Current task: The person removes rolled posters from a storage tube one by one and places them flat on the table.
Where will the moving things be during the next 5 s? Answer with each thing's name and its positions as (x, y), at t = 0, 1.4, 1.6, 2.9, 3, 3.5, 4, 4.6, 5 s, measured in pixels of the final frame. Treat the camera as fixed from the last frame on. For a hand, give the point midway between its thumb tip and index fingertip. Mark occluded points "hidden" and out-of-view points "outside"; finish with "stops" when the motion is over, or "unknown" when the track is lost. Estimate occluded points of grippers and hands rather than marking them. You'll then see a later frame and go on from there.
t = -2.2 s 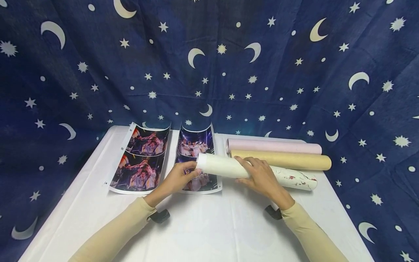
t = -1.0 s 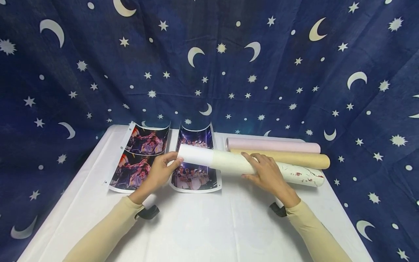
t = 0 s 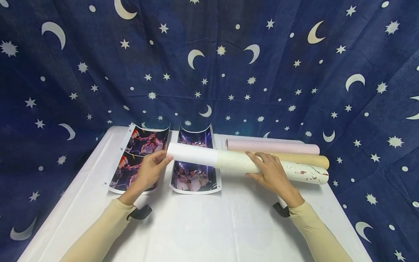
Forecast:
white floral storage tube: (272, 168) (285, 167) (287, 167) (287, 177) (286, 177) (285, 174) (282, 168) (280, 159) (279, 158)
World Champions poster: (198, 155) (199, 152) (198, 151) (176, 138) stops
yellow storage tube: (280, 159) (280, 159) (280, 159) (280, 159) (280, 159) (278, 158) (277, 152) (274, 144) (275, 145)
pink storage tube: (272, 146) (272, 146) (272, 146) (272, 146) (272, 146) (272, 146) (272, 142) (269, 134) (269, 134)
left hand: (172, 156) (157, 149) (153, 148) (132, 140) (132, 140) (134, 138) (132, 138) stops
right hand: (248, 165) (261, 164) (262, 163) (265, 173) (264, 174) (262, 173) (260, 167) (258, 157) (258, 155)

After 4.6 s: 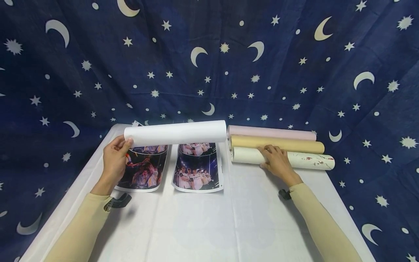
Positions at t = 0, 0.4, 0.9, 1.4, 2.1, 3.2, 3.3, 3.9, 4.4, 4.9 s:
World Champions poster: (175, 133) (177, 135) (187, 137) (205, 140) (224, 145) (216, 152) (217, 152) (219, 144) (215, 146) (213, 149)
left hand: (131, 137) (133, 138) (142, 138) (159, 139) (177, 144) (182, 144) (181, 144) (181, 137) (205, 154) (202, 154)
right hand: (261, 157) (261, 155) (265, 149) (263, 148) (239, 157) (241, 162) (242, 162) (244, 158) (232, 159) (229, 161)

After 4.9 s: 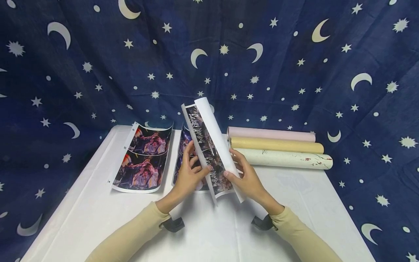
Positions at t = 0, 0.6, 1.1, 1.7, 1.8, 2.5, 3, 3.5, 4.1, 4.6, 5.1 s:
World Champions poster: (213, 149) (215, 151) (216, 155) (216, 158) (214, 158) (216, 159) (216, 159) (218, 156) (199, 133) (194, 121) (197, 122)
left hand: (202, 154) (193, 154) (190, 154) (191, 155) (191, 155) (189, 156) (188, 156) (186, 155) (171, 143) (169, 138) (176, 141)
right hand: (229, 161) (238, 159) (246, 156) (247, 158) (246, 159) (248, 162) (249, 163) (250, 160) (260, 151) (241, 159) (234, 153)

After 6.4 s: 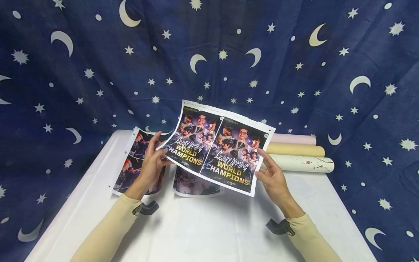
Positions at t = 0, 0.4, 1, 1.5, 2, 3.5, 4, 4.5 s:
World Champions poster: (212, 145) (213, 151) (219, 158) (223, 161) (234, 165) (272, 180) (283, 191) (282, 194)
left hand: (164, 141) (169, 148) (177, 155) (182, 158) (192, 162) (236, 180) (251, 193) (251, 197)
right hand: (258, 162) (260, 164) (264, 167) (267, 170) (276, 174) (309, 184) (322, 192) (321, 196)

